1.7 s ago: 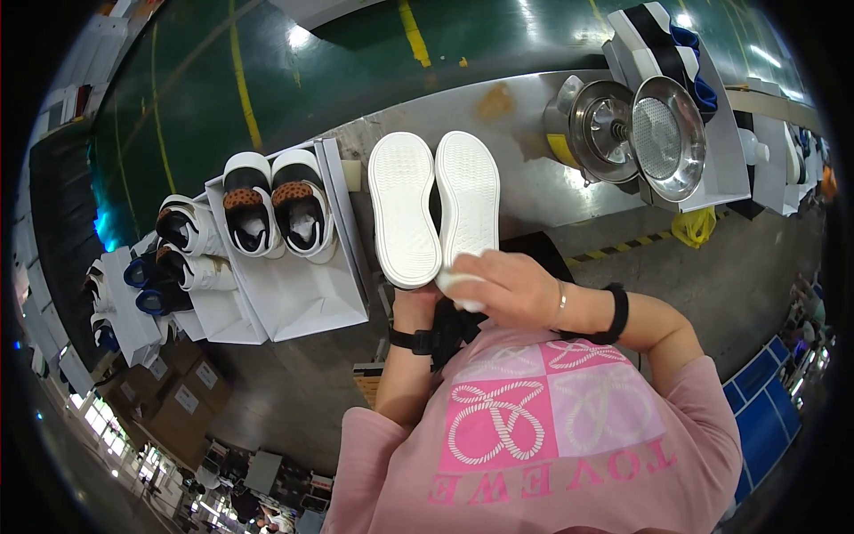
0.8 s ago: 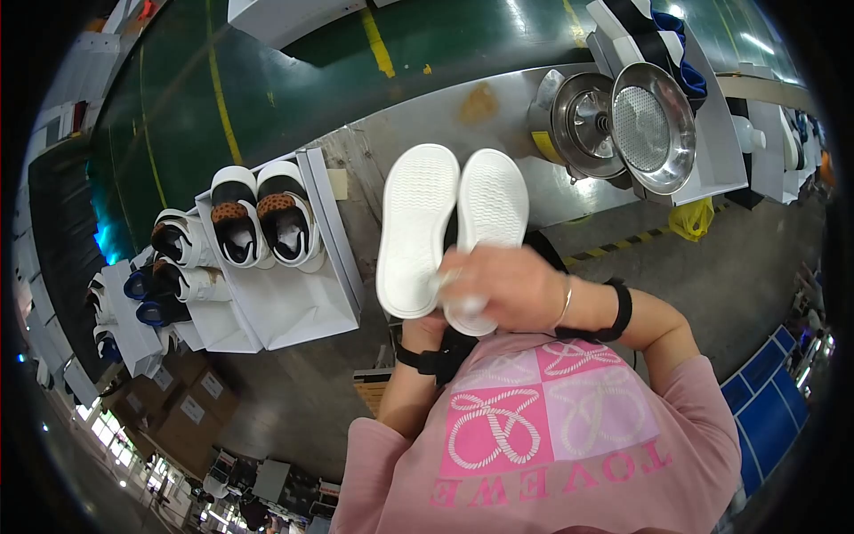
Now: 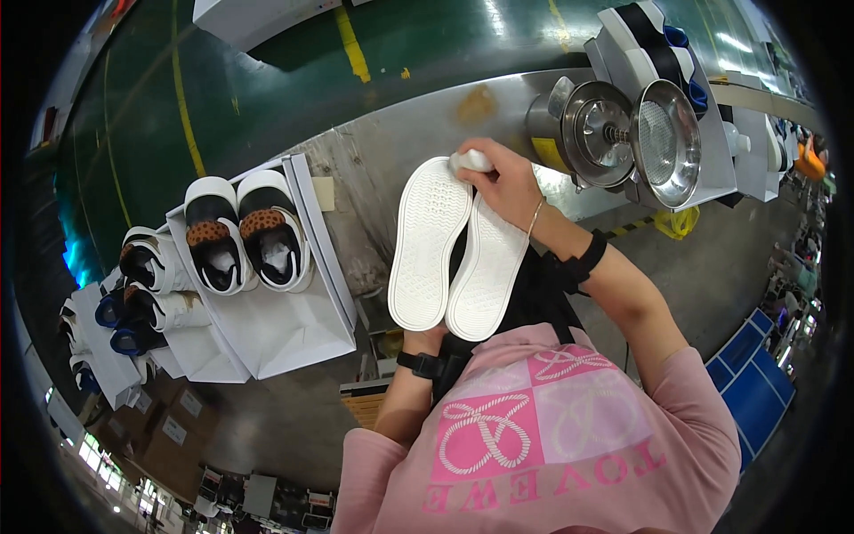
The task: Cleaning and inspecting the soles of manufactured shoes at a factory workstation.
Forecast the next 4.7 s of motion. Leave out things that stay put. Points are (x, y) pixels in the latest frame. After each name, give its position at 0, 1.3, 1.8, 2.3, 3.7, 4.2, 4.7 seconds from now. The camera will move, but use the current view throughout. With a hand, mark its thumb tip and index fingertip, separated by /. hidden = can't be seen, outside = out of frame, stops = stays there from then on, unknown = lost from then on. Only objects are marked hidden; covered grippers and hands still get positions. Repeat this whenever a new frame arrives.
white cleaning cloth wad: (471, 162) (399, 303) (444, 325) (459, 221) (512, 199) (487, 184) (470, 184)
pair of black sneakers with white soles: (458, 251) (475, 240) (468, 243) (464, 249) (450, 241) (281, 11) outside
left hand: (405, 277)/(424, 255) (456, 273)/(440, 242) (442, 258)/(437, 227) (442, 269)/(431, 241) (408, 255)/(420, 240) (203, 100)/(208, 94) outside
right hand: (461, 180)/(463, 157) (414, 293)/(391, 285) (469, 328)/(445, 331) (470, 240)/(449, 235) (505, 210)/(509, 192) (484, 196)/(487, 173) (464, 193)/(466, 173)

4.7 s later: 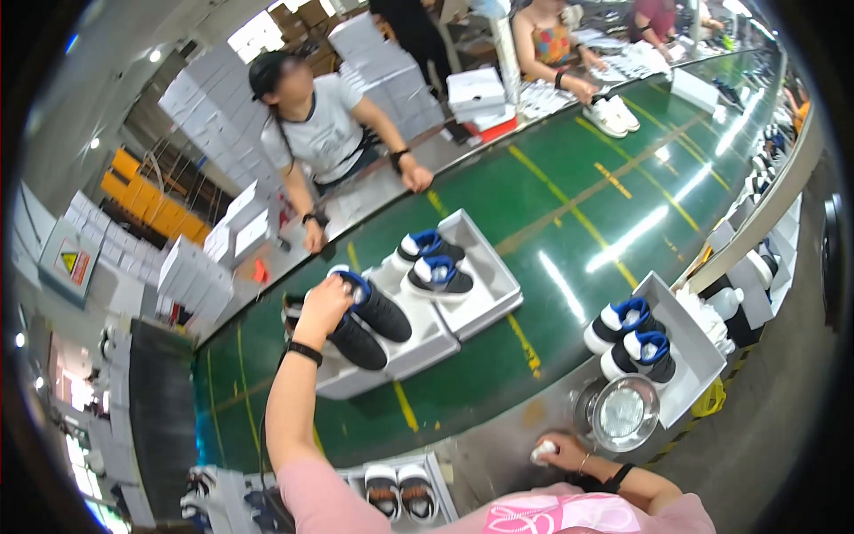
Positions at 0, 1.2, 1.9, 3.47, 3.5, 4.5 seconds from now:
white cleaning cloth wad: (543, 451) (545, 452) (639, 427) (525, 460) (522, 456) (538, 446)
pair of black sneakers with white soles: (364, 320) (375, 337) stops
pair of black sneakers with white soles: (432, 264) (425, 250) (507, 462) (517, 498) (515, 499) hidden
left hand: (346, 303)/(348, 303) (403, 262)/(402, 249) (499, 486)/(490, 481) (490, 512)/(511, 495) (490, 513)/(510, 495) unknown
right hand: (539, 458)/(540, 445) (538, 461)/(541, 444) (635, 436)/(645, 421) (525, 480)/(519, 467) (524, 473)/(519, 458) (534, 454)/(535, 440)

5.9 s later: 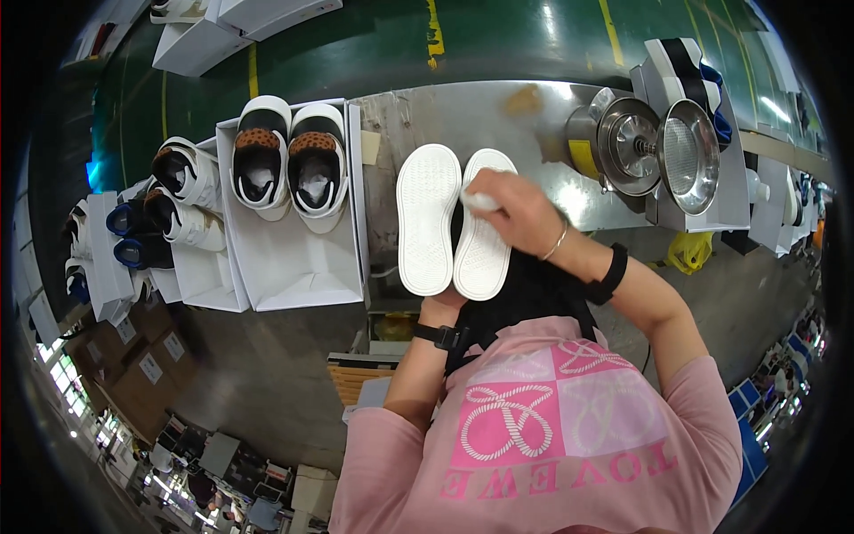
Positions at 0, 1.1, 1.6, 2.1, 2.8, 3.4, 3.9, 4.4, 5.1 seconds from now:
white cleaning cloth wad: (478, 199) (419, 130) (408, 305) (454, 307) (487, 147) (499, 258) (509, 202) (483, 271) (485, 193)
left hand: (426, 241)/(458, 221) (417, 247)/(436, 222) (427, 238)/(436, 214) (423, 239)/(439, 222) (407, 239)/(432, 223) (405, 244)/(430, 228) (407, 244)/(430, 230) (402, 246)/(424, 229) (422, 247)/(424, 226)
right hand: (476, 221)/(468, 203) (415, 144)/(414, 121) (433, 312)/(403, 307) (478, 291)/(455, 289) (480, 160)/(483, 141) (509, 267)/(506, 250) (505, 220)/(506, 203) (493, 272)/(487, 262) (485, 209)/(474, 192)

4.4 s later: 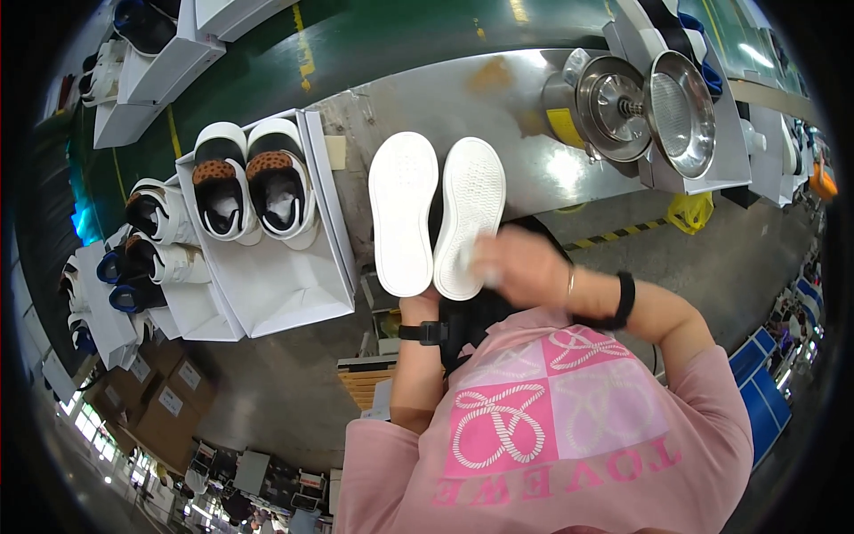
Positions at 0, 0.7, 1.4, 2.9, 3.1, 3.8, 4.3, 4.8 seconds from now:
white cleaning cloth wad: (478, 260) (470, 178) (392, 171) (424, 92) (350, 76) (341, 83) outside outside
pair of black sneakers with white soles: (436, 216) (447, 220) (447, 221) (148, 7) stops
pair of white sneakers with leopard-print heels: (254, 183) (254, 183) (254, 183) (254, 183) (254, 183) (298, 169) outside outside
open white shoebox: (270, 231) (270, 231) (270, 231) (270, 231) (270, 231) (291, 215) outside outside
left hand: (394, 240)/(414, 220) (413, 240)/(413, 217) (417, 242)/(411, 222) (146, 191)/(153, 195) (252, 324)/(266, 323) (338, 299)/(317, 278) (334, 88)/(295, 68) outside
right hand: (488, 259)/(481, 251) (472, 194)/(458, 178) (397, 186)/(383, 169) (415, 93)/(417, 80) (351, 62)/(346, 64) (339, 66)/(337, 72) outside outside

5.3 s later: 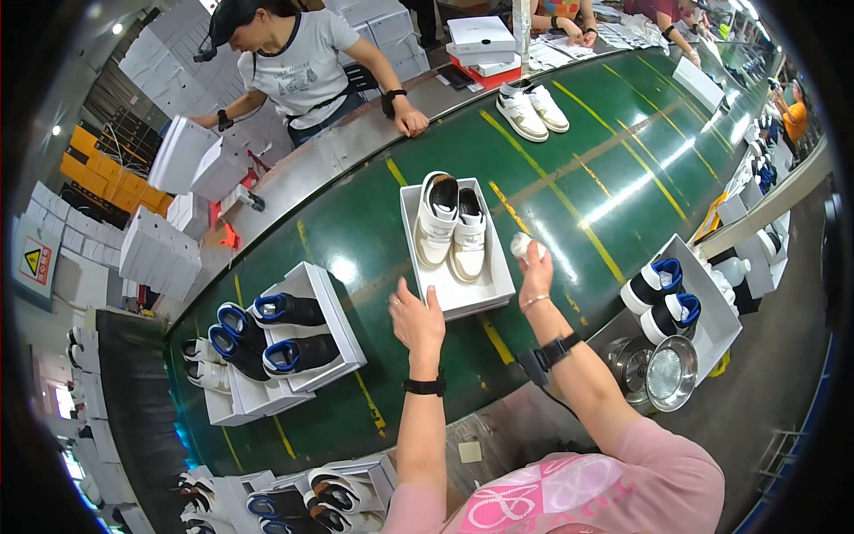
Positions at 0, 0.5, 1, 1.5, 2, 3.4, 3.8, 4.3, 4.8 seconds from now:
white cleaning cloth wad: (524, 247) (541, 342) (564, 402) (686, 356) (671, 348) (562, 486) (547, 443) (542, 456) (580, 451)
pair of white sneakers with leopard-print heels: (450, 227) (442, 225) (413, 182) (458, 416) (470, 462) (530, 455) stops
left hand: (433, 287)/(410, 279) (462, 232)/(461, 224) (434, 212)/(411, 196) (435, 428)/(433, 412) (467, 495)/(443, 482) (510, 469)/(519, 452) stops
right hand: (531, 242)/(529, 241) (543, 341)/(545, 330) (563, 408)/(568, 389) (677, 367)/(692, 351) (671, 352)/(673, 336) (563, 488)/(556, 477) (550, 445)/(544, 432) (546, 460)/(539, 452) (579, 460)/(577, 447)

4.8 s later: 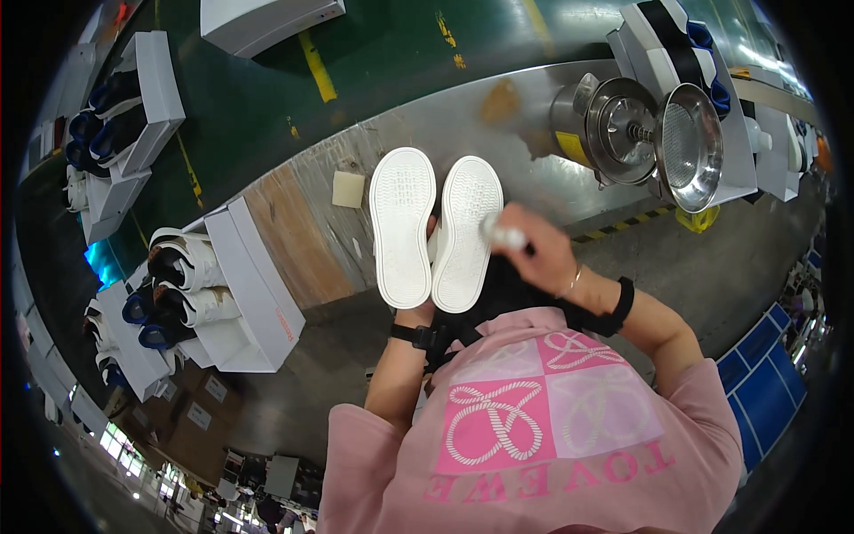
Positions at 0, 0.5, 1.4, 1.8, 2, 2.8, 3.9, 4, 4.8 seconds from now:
white cleaning cloth wad: (502, 234) (459, 250) (422, 246) (385, 154) (372, 258) (435, 204) (501, 247) (500, 250) (503, 130)
pair of white sneakers with leopard-print heels: (434, 231) (443, 226) (450, 227) (451, 229) (457, 221) (447, 220) (437, 228) (436, 228) (422, 212)
left hand: (405, 237)/(421, 218) (415, 238)/(420, 218) (426, 240)/(427, 214) (434, 238)/(426, 211) (426, 242)/(432, 217) (414, 234)/(429, 210) unknown
right hand: (499, 250)/(498, 225) (473, 256)/(457, 243) (435, 249)/(416, 242) (391, 170)/(381, 148) (387, 261)/(362, 249) (450, 216)/(429, 204) (509, 249)/(503, 233) (508, 259)/(500, 242) (493, 143)/(498, 118)

